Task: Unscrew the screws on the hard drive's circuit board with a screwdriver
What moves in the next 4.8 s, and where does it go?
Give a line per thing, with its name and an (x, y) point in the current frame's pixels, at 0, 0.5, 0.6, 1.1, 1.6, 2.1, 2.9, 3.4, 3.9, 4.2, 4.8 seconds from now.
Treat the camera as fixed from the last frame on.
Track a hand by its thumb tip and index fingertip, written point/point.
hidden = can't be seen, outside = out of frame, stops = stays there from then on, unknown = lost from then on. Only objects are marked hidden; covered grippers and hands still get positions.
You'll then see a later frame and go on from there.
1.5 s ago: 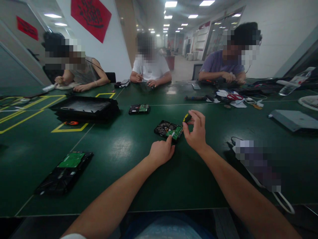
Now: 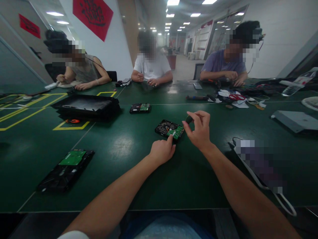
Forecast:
right hand: (186, 123)/(187, 112) (187, 121)/(191, 111) (187, 120)/(191, 112) (196, 115)/(187, 113) (197, 113)/(190, 117) (195, 113)/(186, 120) (196, 114)/(183, 116) (192, 116)/(187, 119) (192, 116)/(186, 120) (194, 115)/(187, 119) (191, 117)/(187, 122)

